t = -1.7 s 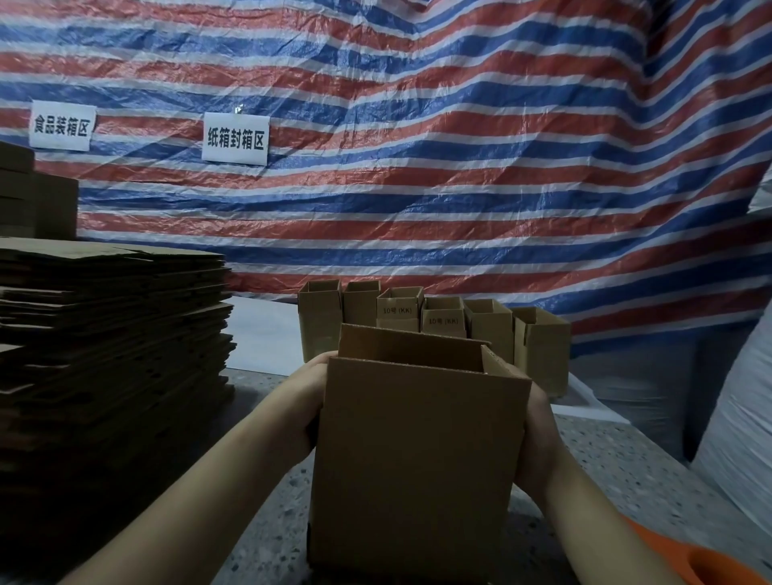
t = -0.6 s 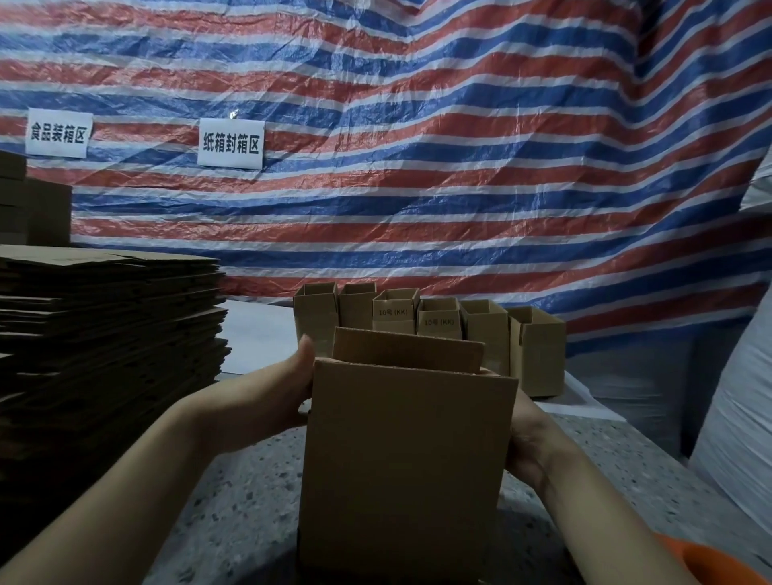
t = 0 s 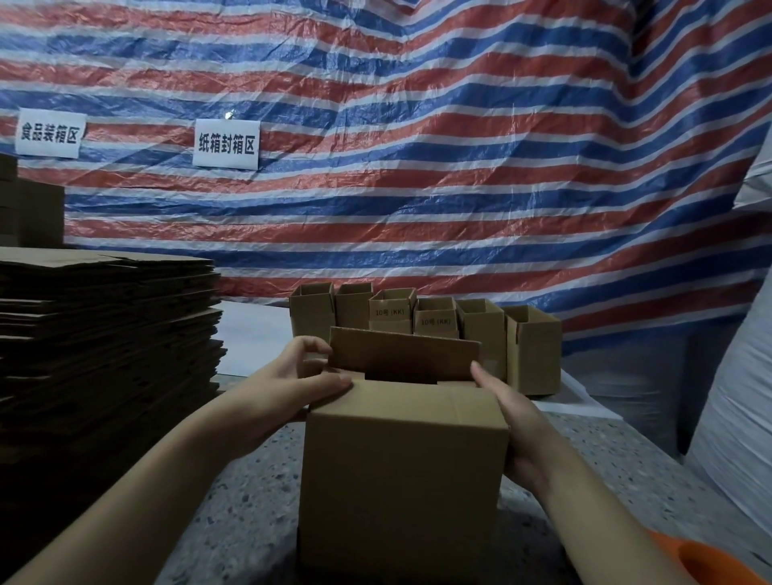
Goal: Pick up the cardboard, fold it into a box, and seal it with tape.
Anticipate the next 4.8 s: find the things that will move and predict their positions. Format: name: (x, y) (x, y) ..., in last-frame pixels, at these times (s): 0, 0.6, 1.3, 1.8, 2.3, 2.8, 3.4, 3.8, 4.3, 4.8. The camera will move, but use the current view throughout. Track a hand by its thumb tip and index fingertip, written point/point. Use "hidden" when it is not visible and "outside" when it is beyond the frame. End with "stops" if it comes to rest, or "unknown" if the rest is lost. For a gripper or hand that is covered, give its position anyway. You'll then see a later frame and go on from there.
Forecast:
brown cardboard box: (402, 464) (404, 466) (403, 472) (405, 473) (398, 472) (396, 474) (398, 471) (400, 472) (407, 481) (407, 479)
orange and blue tape dispenser: (706, 562) (706, 562) (706, 562) (706, 562) (706, 562) outside outside (695, 473) (535, 349) (488, 328)
left hand: (354, 382)/(343, 353) (351, 385)/(354, 343) (369, 372)/(393, 362) (472, 452)/(428, 392) (471, 450)/(428, 396) (474, 445)/(423, 403) (474, 446)/(423, 398) (475, 450)/(428, 391) (487, 444)/(416, 309) (485, 425)/(414, 314)
right hand: (465, 361)/(431, 379) (467, 376)/(456, 355) (458, 383)/(442, 391) (457, 380)/(439, 379) (502, 365)/(497, 382) (595, 537)/(683, 572) outside (620, 397)/(617, 433) (568, 267)/(504, 284) (519, 251)/(475, 277)

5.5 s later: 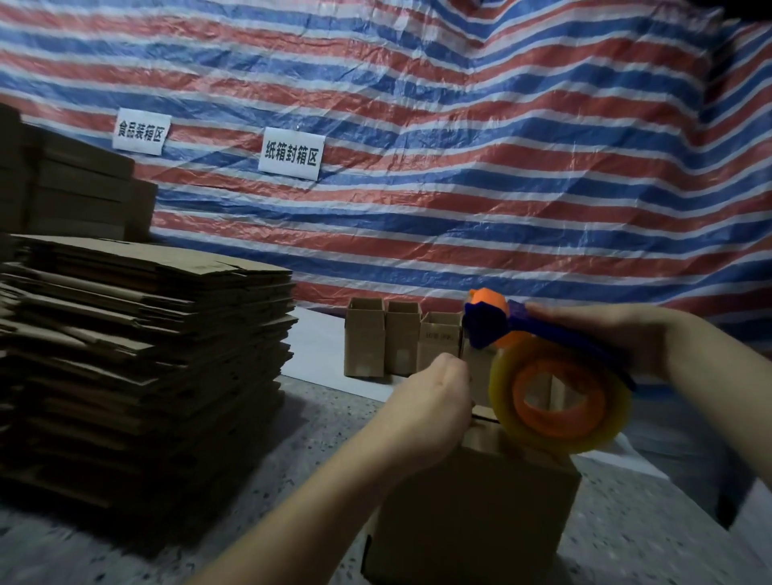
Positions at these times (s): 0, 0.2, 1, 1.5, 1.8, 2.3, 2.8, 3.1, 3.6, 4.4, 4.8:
orange and blue tape dispenser: (549, 372) (544, 369) (559, 365) (572, 358) (601, 359) (607, 356) (564, 372) (549, 376) (548, 380) stops
left hand: (461, 369)/(473, 384) (444, 320)/(472, 361) (438, 311)/(451, 335) (437, 313)/(448, 328) (403, 311)/(419, 329) (440, 407)/(421, 365) (426, 384)/(402, 375) (388, 371)/(378, 400) (399, 388)/(377, 413) (391, 402)/(372, 447) (432, 406)/(449, 393)
right hand: (518, 311)/(510, 333) (518, 318)/(508, 340) (510, 315)/(509, 350) (522, 313)/(503, 331) (549, 323)/(533, 343) (544, 305)/(540, 336) (502, 337)/(510, 353) (476, 346)/(501, 363) (468, 347)/(493, 364) stops

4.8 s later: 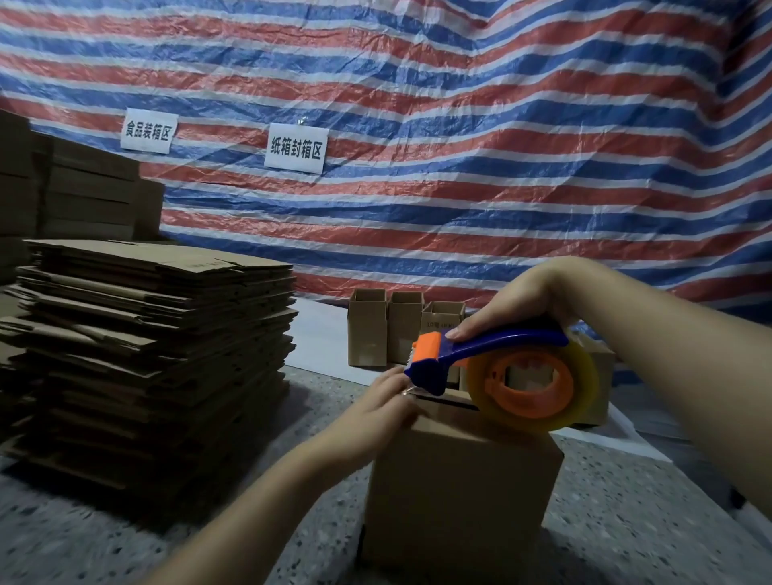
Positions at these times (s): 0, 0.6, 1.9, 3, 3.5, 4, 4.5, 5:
brown cardboard box: (461, 489) (462, 486) (458, 488) (448, 488) (445, 492) stops
orange and blue tape dispenser: (511, 375) (521, 366) (606, 383) (679, 422) (705, 458) (771, 480) (725, 488) (671, 550)
left hand: (421, 396)/(438, 383) (398, 399)/(420, 380) (454, 404)/(450, 380) (508, 422)/(479, 401) (534, 424)/(523, 389) (580, 476)/(530, 404) (582, 478)/(551, 417) (590, 480)/(554, 419)
right hand: (449, 340)/(481, 356) (463, 348)/(500, 356) (520, 358)/(552, 373) (584, 378)/(598, 400) (588, 410)/(616, 438) (651, 422)/(670, 455) (598, 474)/(640, 460) (590, 536)/(652, 556)

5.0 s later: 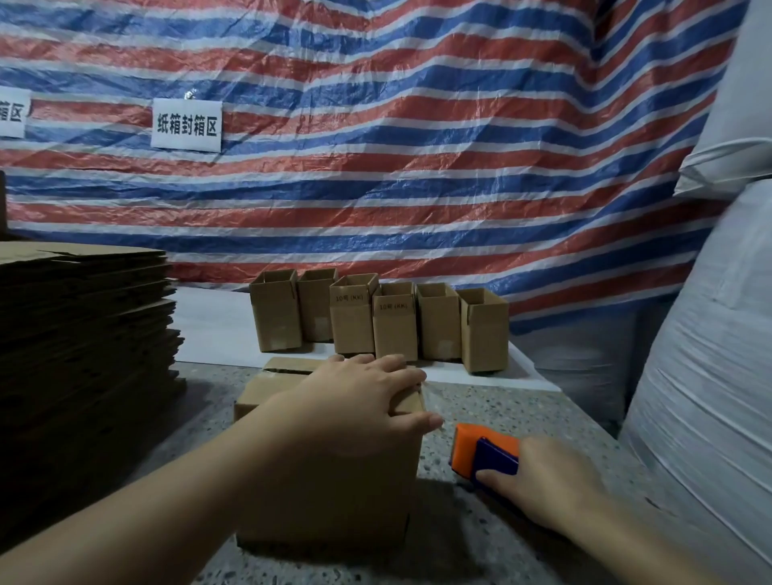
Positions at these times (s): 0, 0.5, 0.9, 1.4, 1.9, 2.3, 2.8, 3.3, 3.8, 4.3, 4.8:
brown cardboard box: (328, 458) (328, 460) (329, 459) (331, 460) (332, 457) (335, 455) (347, 398) (340, 436) (341, 446) (331, 441) (330, 436)
orange and blue tape dispenser: (513, 464) (530, 486) (576, 534) stops
left hand: (443, 419)/(430, 370) (445, 417)/(429, 367) (444, 430)/(430, 367) (430, 430)/(427, 365) (428, 422)/(422, 339) (270, 323)/(252, 366) (273, 314)/(292, 353) (283, 376)/(291, 368) (299, 457)/(278, 388) (287, 446)/(270, 386) (284, 447)/(261, 373)
right hand: (472, 467)/(522, 472) (475, 483)/(519, 480) (462, 348)/(459, 328) (421, 367)/(404, 382) (439, 353)/(414, 393) (429, 364)/(421, 426) (427, 336)/(396, 359) (395, 431)/(406, 368) (374, 453)/(399, 418) (395, 419)/(393, 425) (382, 419)/(386, 416)

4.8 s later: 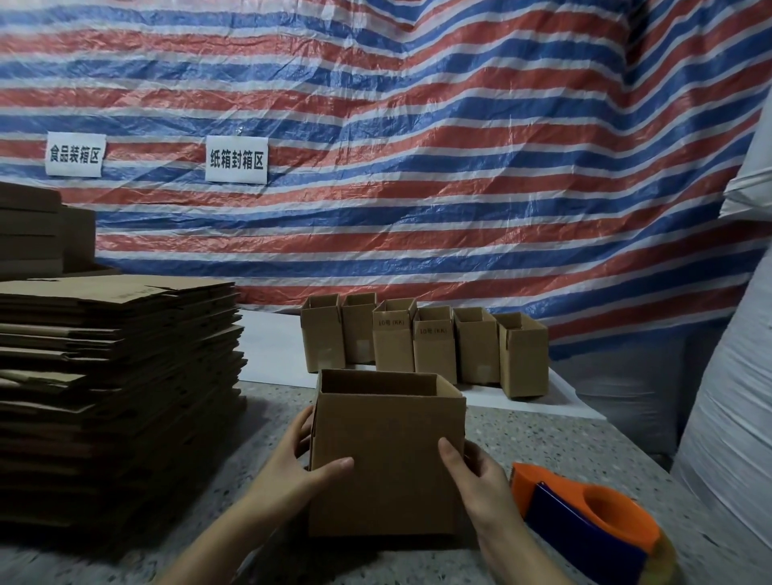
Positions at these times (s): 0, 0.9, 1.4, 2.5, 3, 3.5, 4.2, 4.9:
brown cardboard box: (387, 455) (360, 364) (345, 353) (335, 350) (333, 348) (337, 351) (302, 359) (312, 347)
left hand: (352, 463)/(321, 393) (345, 365)/(318, 331) (330, 348)/(315, 331) (320, 345)/(304, 340) (323, 363)/(293, 357) (323, 388)/(285, 355) (314, 384)/(253, 371) (327, 376)/(268, 355)
right hand: (436, 440)/(437, 438) (382, 371)/(400, 366) (366, 366)/(380, 363) (354, 363)/(372, 355) (359, 358)/(376, 354) (360, 358)/(381, 357) (330, 361)/(338, 358) (327, 361)/(343, 361)

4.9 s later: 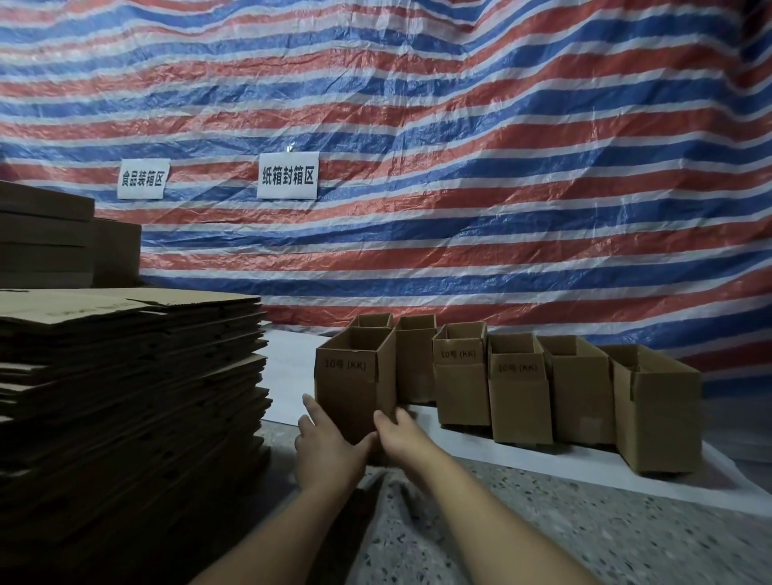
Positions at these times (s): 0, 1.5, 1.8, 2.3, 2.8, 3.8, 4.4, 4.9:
brown cardboard box: (356, 386) (243, 511) stops
flat cardboard box blank: (111, 302) (111, 302) (129, 301) (188, 249) (307, 238) (479, 531) (477, 562) (473, 576)
left hand: (375, 427)/(300, 395) (125, 300)/(81, 241) (125, 353)/(104, 337) (70, 225)/(92, 220) outside (334, 349)/(352, 378) (359, 386)/(376, 417) (370, 405)/(393, 442)
right hand: (375, 407)/(396, 405) (324, 330)/(307, 391) (315, 353)/(302, 403) (389, 342)/(375, 386) (667, 82)/(615, 172) (744, 407)/(742, 472) (677, 440)/(684, 497) (664, 438)/(646, 470)

